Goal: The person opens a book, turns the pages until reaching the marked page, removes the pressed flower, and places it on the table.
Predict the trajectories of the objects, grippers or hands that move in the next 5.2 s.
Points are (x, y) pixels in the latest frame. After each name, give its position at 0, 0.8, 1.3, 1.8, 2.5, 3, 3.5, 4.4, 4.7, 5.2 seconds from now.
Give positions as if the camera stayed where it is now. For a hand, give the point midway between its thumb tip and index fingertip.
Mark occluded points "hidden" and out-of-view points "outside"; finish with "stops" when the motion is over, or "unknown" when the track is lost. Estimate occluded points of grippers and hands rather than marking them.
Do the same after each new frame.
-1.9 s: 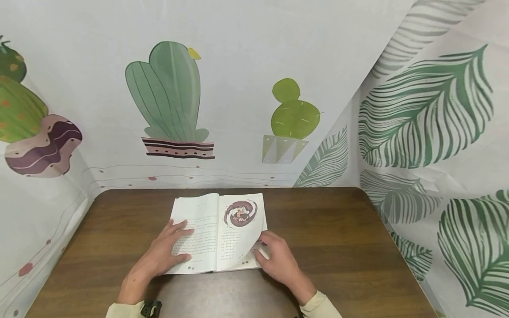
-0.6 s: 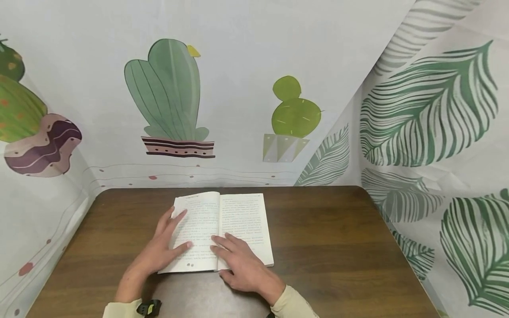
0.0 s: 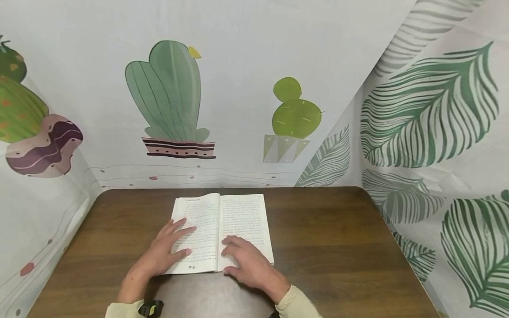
right hand: (224, 264) (251, 265) (267, 250) (254, 246) (217, 256) (214, 262) (221, 261) (238, 268) (251, 266) (268, 249)

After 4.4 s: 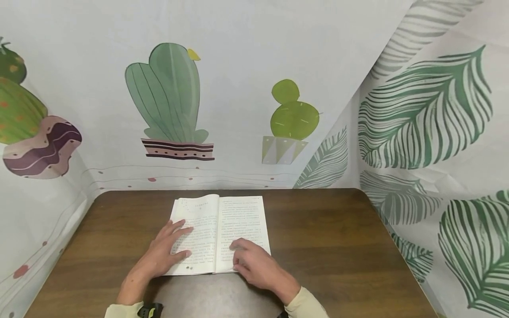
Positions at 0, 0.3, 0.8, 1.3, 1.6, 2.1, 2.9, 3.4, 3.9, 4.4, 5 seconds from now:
right hand: (237, 269) (249, 267) (267, 250) (241, 255) (225, 262) (215, 262) (221, 263) (237, 268) (258, 259) (270, 250) (227, 257)

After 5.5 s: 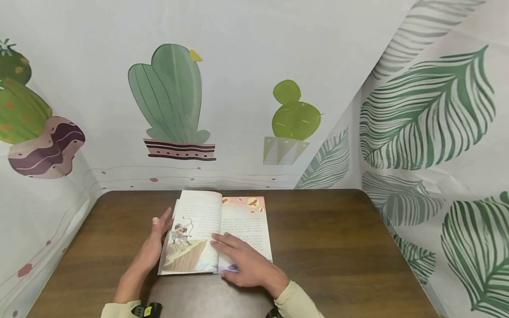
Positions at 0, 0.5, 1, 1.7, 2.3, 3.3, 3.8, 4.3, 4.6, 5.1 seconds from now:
left hand: (165, 214) (191, 237) (192, 241) unknown
right hand: (219, 259) (215, 260) (222, 264) (237, 269) (253, 264) (254, 254) (222, 257) (212, 259) (212, 260) (224, 260)

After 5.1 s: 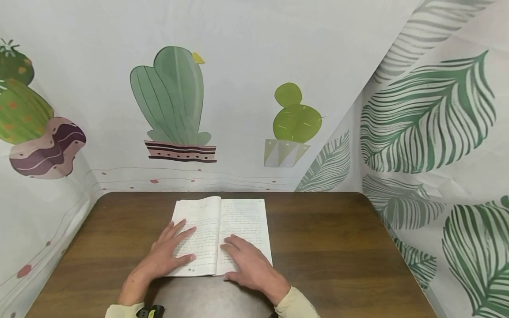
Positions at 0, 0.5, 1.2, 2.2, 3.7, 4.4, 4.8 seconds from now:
left hand: (196, 242) (195, 242) (196, 242) (196, 243) (195, 243) (185, 227) (174, 221)
right hand: (224, 263) (239, 272) (255, 269) (253, 271) (262, 255) (218, 259) (211, 264)

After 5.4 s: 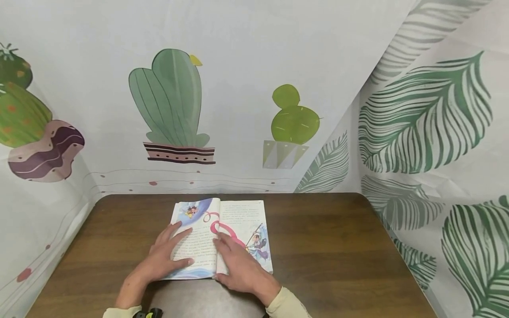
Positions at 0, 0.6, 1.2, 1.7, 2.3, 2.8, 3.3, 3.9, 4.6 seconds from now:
right hand: (215, 261) (224, 273) (255, 263) (271, 254) (224, 262) (211, 263) (213, 260) (220, 270) (251, 268)

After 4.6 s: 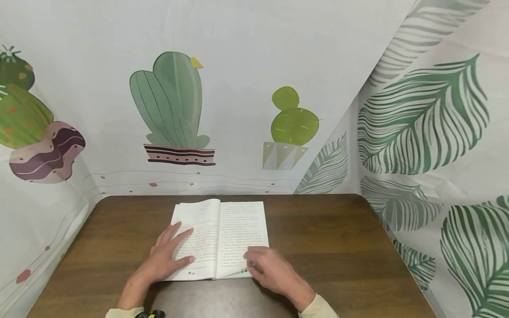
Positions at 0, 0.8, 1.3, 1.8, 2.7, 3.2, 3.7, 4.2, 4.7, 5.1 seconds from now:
left hand: (193, 244) (193, 247) (192, 240) (186, 231) (193, 243) stops
right hand: (251, 269) (261, 255) (220, 261) (213, 268) (223, 277) (227, 278) (234, 276) (253, 266) (267, 259) (228, 267)

